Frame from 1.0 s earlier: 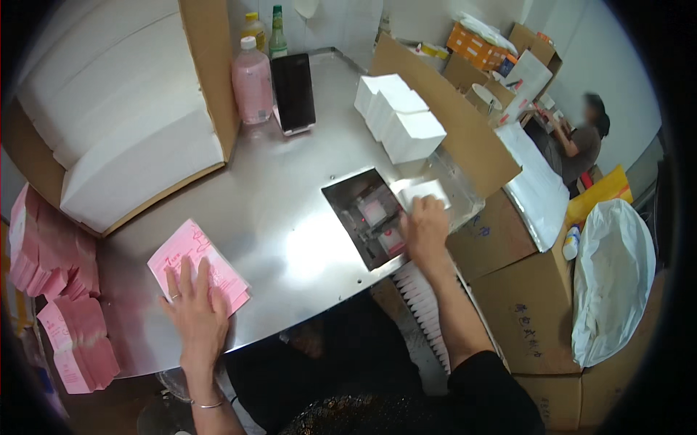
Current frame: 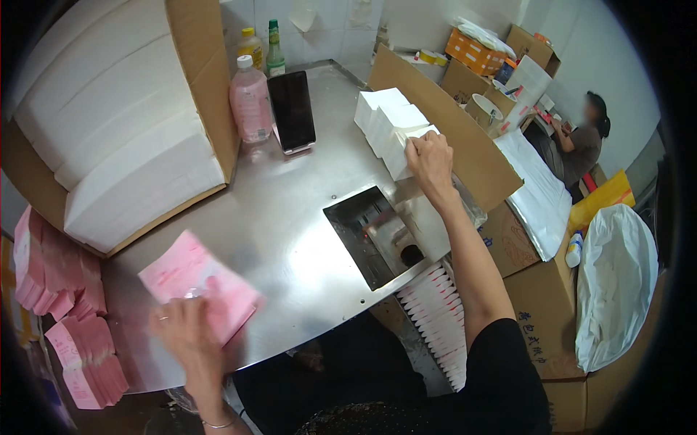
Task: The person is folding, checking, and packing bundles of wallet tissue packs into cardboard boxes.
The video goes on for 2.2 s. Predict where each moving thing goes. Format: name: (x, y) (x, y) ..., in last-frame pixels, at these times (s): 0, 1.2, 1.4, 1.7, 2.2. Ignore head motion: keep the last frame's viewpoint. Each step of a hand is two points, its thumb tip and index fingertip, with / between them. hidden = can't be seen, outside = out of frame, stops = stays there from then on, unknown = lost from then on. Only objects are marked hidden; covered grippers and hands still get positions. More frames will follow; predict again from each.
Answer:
bunch of pink plastic wrappers: (200, 286) (322, 268) (311, 268) (311, 273) (317, 270)
stack of white folded tissues: (408, 152) (404, 172) (417, 185) (422, 191) (422, 191)
small white folded tissue bundle: (419, 134) hidden hidden (437, 171) (324, 287)
left hand: (215, 316)/(214, 302) (328, 301)/(310, 275) (328, 301)/(303, 279) (336, 310)/(309, 287) (316, 314)/(305, 281)
right hand: (408, 147)/(410, 146) (401, 186)/(410, 159) (412, 195)/(423, 174) (418, 188)/(422, 182) (352, 303)/(338, 288)

